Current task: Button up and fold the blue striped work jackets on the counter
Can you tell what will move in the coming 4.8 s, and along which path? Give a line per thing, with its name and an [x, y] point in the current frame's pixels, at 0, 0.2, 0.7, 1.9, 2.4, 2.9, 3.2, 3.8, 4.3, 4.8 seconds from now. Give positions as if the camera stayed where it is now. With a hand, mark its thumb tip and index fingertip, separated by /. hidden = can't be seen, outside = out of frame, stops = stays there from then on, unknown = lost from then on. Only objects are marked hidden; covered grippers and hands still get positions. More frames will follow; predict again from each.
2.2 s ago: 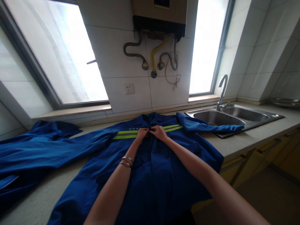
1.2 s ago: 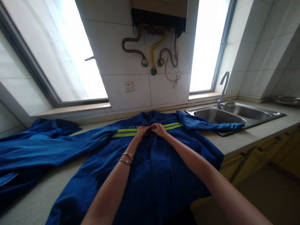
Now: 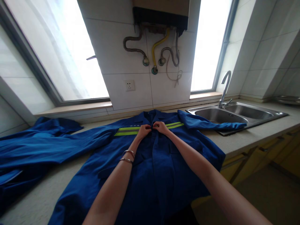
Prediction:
left hand: [151, 130]/[152, 128] [150, 130]/[151, 128] [153, 129]/[152, 128] [152, 128]/[153, 127] [153, 128]/[153, 127] [155, 128]/[155, 133] [153, 128]/[154, 128] stops

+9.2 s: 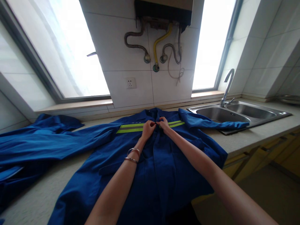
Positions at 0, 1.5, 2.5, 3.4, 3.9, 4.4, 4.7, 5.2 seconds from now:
left hand: [155, 125]/[155, 125] [158, 133]/[151, 139] [155, 129]/[150, 133] [153, 131]/[152, 132] [154, 131]/[152, 133] [154, 133]/[152, 134] [155, 132]/[156, 131] [152, 131]/[152, 133]
right hand: [157, 123]/[159, 119] [155, 123]/[157, 129] [153, 132]/[154, 129] [154, 132]/[155, 131] [153, 132]/[156, 131] [155, 135]/[152, 125] [156, 132]/[155, 129] [156, 130]/[156, 129]

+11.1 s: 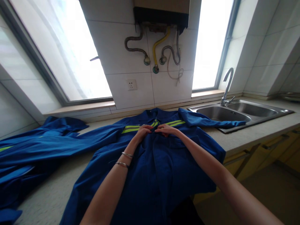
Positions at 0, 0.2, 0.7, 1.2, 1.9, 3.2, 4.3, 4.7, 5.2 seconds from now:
blue work jacket with yellow stripes: [154, 155] [154, 154] [153, 152] [155, 143] [152, 140] stops
left hand: [150, 133]/[153, 129] [147, 135]/[151, 133] [146, 132]/[150, 130] [155, 130]/[154, 127] [146, 128]/[147, 125] [154, 129]/[151, 132] unknown
right hand: [156, 132]/[159, 133] [160, 134]/[169, 134] [161, 144]/[163, 131] [160, 132]/[159, 123] [154, 129]/[155, 123] [160, 129]/[160, 127] [155, 132]/[155, 132] stops

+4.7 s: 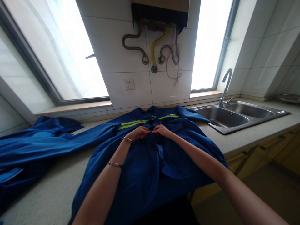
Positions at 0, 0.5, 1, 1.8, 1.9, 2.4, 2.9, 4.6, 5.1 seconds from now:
left hand: [151, 132]/[145, 133] [149, 132]/[148, 133] [152, 133]/[151, 133] [152, 131]/[153, 130] [152, 131]/[153, 130] [152, 132]/[153, 132] [153, 130]/[152, 133] [130, 144]/[131, 141] [132, 133]/[133, 133]
right hand: [152, 132]/[153, 133] [152, 132]/[153, 133] [153, 131]/[154, 132] [152, 131]/[154, 132] [152, 132]/[154, 132] [154, 131]/[155, 133] [155, 132]/[156, 132] [162, 125]/[162, 124] [155, 134]/[160, 132]

